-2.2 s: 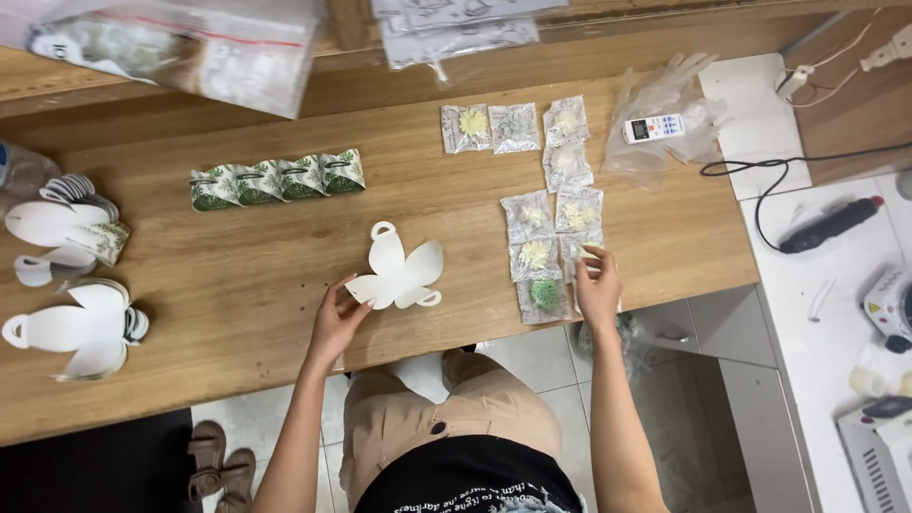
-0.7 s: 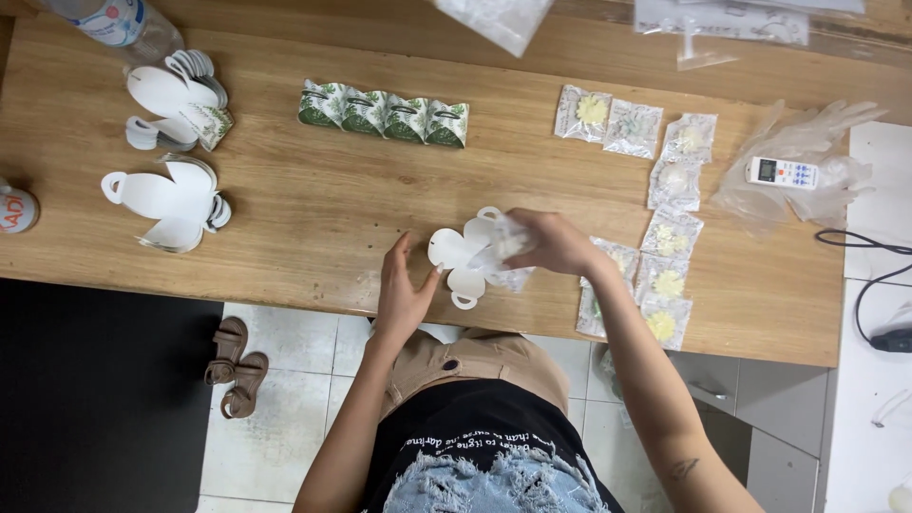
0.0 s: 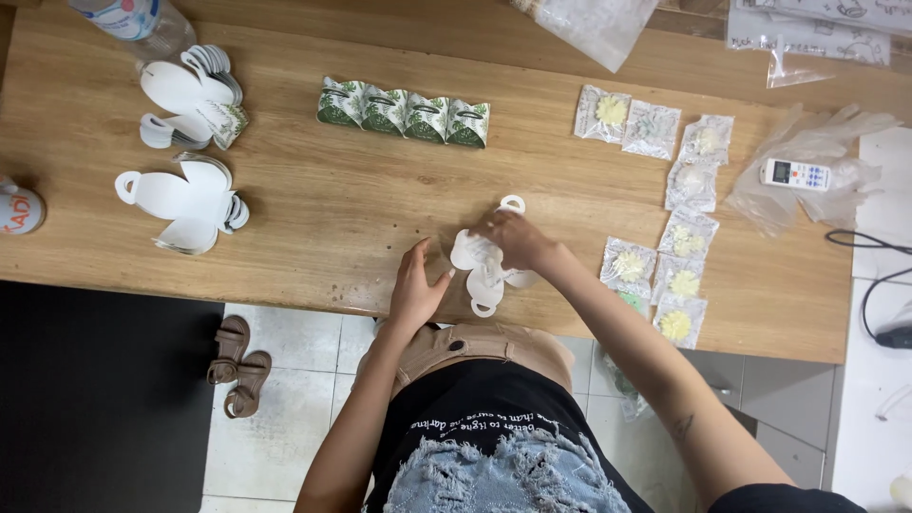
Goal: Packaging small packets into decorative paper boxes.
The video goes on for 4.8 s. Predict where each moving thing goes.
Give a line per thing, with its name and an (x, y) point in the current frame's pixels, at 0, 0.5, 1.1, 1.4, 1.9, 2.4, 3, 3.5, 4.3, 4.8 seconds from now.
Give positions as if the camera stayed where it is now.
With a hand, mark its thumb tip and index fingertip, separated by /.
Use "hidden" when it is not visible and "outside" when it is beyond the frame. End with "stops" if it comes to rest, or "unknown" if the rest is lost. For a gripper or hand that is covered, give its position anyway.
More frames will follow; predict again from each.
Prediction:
leaf-print petal-fold paper box: (492, 259) (494, 257) (493, 251) (496, 249) (501, 250) (479, 243) (474, 246) (478, 246) stops
clear packet with pale flower: (487, 256) (497, 251) (496, 246) (498, 246) (501, 249) (480, 240) (475, 240) hidden hidden hidden
left hand: (449, 272)/(428, 237) (472, 265)/(445, 231) (460, 248)/(456, 228) (470, 251)/(451, 214) (505, 215)/(499, 197) (444, 237)/(439, 224) (457, 248)/(448, 236) (480, 262)/(483, 217) stops
right hand: (508, 261)/(475, 240) (518, 270)/(521, 239) (530, 248)/(523, 231) (527, 247)/(528, 221) (490, 321)/(496, 318) (522, 264)/(533, 265) (495, 247)/(515, 233) (484, 261)/(492, 235) (484, 248)/(491, 242) (484, 246)/(487, 245)

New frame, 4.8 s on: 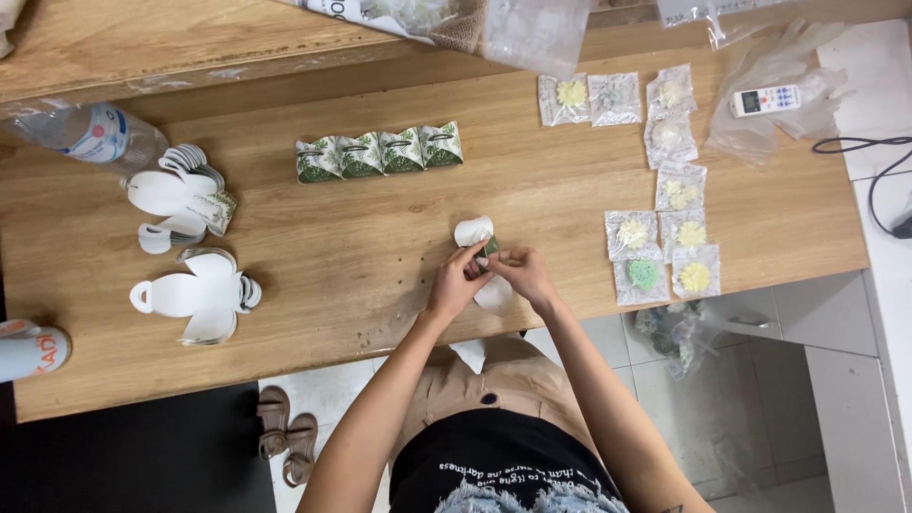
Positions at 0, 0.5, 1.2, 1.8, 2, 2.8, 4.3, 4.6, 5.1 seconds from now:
left hand: (492, 276)/(487, 238) (489, 276)/(489, 245) (478, 266)/(473, 265) (485, 272)/(479, 268) (485, 271)/(481, 266) (485, 272)/(481, 265) (481, 278)/(459, 244) (472, 273)/(460, 240) (478, 277)/(470, 242)

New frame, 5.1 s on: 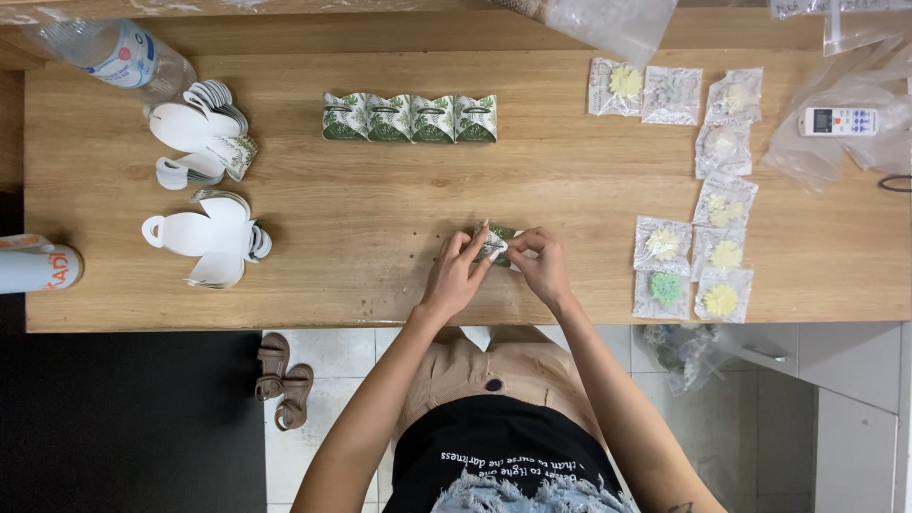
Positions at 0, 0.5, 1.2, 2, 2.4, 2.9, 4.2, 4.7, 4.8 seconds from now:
left hand: (487, 261)/(484, 223) (497, 248)/(497, 233) (478, 241)/(509, 240) (441, 251)/(436, 242) (471, 247)/(466, 228) (482, 256)/(471, 230) (493, 252)/(467, 227) (492, 248)/(467, 224) (499, 251)/(471, 223)
right hand: (508, 252)/(508, 247) (519, 240)/(522, 231) (540, 231)/(545, 214) (508, 264)/(493, 216) (496, 261)/(502, 212) (505, 256)/(510, 219) (502, 240)/(515, 216) (510, 247)/(518, 217) (512, 248)/(519, 220)

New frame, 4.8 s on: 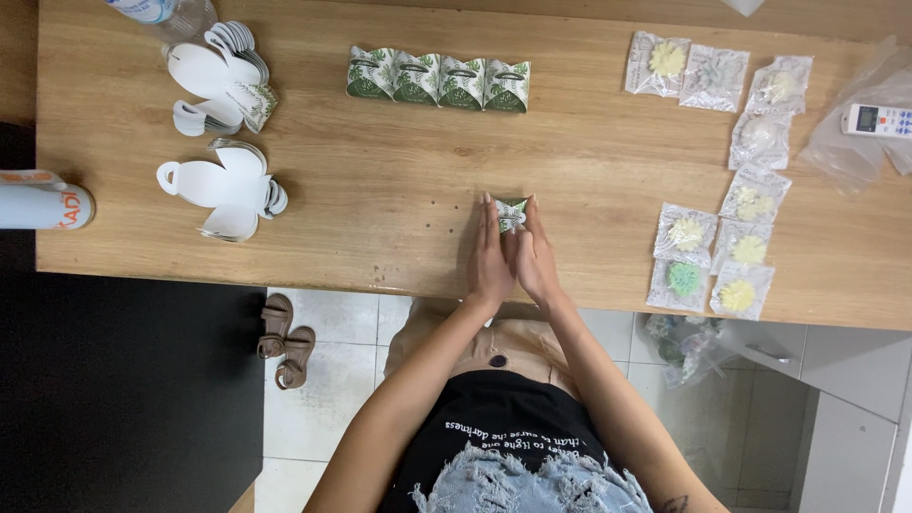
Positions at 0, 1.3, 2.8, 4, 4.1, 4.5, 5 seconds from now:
leaf-print petal-fold paper box: (509, 215) (510, 221) (376, 131) (376, 139) stops
left hand: (511, 232)/(485, 199) (497, 220)/(508, 214) (379, 153)/(337, 123) (386, 166)/(367, 128) stops
right hand: (524, 230)/(534, 200) (527, 218)/(528, 214) (436, 190)/(443, 169) (413, 166)/(417, 141) stops

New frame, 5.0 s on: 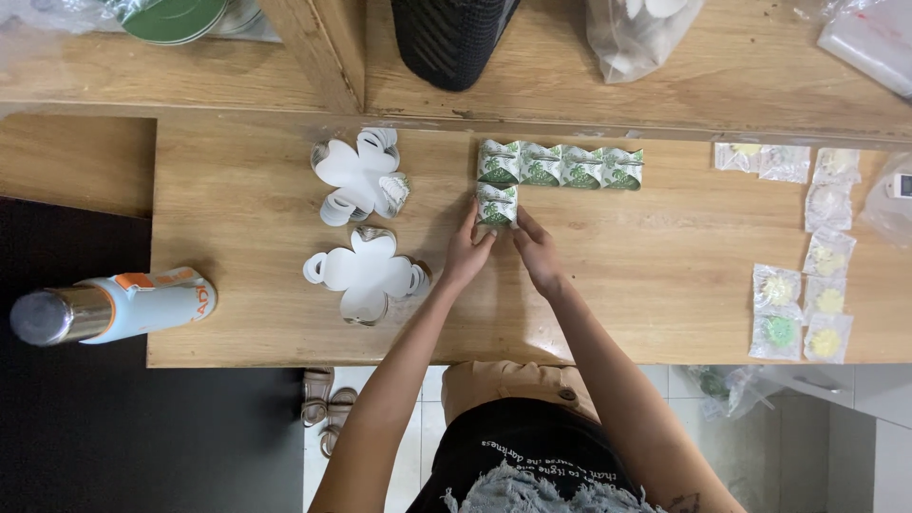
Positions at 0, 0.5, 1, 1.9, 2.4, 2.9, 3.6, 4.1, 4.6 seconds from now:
leaf-print petal-fold paper box: (366, 272) (366, 272) (358, 274) (350, 255) (586, 284) (628, 294) (623, 285) (609, 287) (622, 283)
clear packet with cream flower: (777, 289) (777, 289) (777, 289) (777, 289) (777, 289) (737, 295) (743, 286) (620, 281) (636, 284)
left hand: (495, 231)/(474, 195) (495, 233)/(473, 197) (335, 271)/(286, 247) (299, 263)/(296, 256) (529, 287)/(518, 281) (600, 249)/(592, 244) (582, 280)/(558, 262) (574, 299)/(565, 280) (580, 295)/(570, 268)
right hand: (517, 230)/(517, 207) (516, 233)/(522, 206) (530, 273)/(532, 256) (545, 288)/(537, 271) (674, 315)/(666, 300) (727, 305)/(735, 267) (739, 293)/(739, 275) (616, 289)/(627, 266) (640, 298)/(657, 267)

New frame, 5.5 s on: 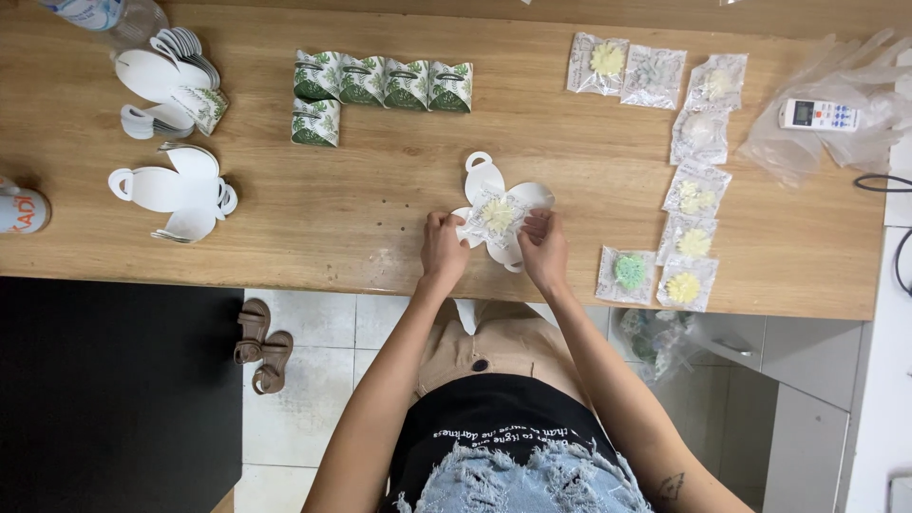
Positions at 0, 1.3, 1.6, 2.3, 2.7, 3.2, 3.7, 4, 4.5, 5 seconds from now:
leaf-print petal-fold paper box: (497, 212) (498, 205) (510, 200) (514, 210) (510, 204) (508, 201) (512, 200) (511, 203) (497, 226) (500, 234)
clear packet with cream flower: (496, 215) (500, 205) (512, 201) (515, 209) hidden hidden hidden hidden hidden hidden
left hand: (464, 244)/(460, 224) (504, 369)/(486, 356) (502, 306)/(493, 273) (491, 207)/(479, 181) (511, 223)/(511, 170) (520, 223)/(524, 178) (521, 219)/(525, 179) (519, 228)/(524, 183) (488, 226)/(491, 219) (496, 227)/(497, 217)
right hand: (521, 231)/(534, 215) (533, 239)/(539, 249) (548, 226)/(567, 226) (533, 218)/(553, 212) (527, 225)/(540, 203) (529, 232)/(527, 196) (517, 212)/(524, 203) (514, 217)/(520, 214) (500, 232)/(505, 222) (507, 230)/(507, 220)

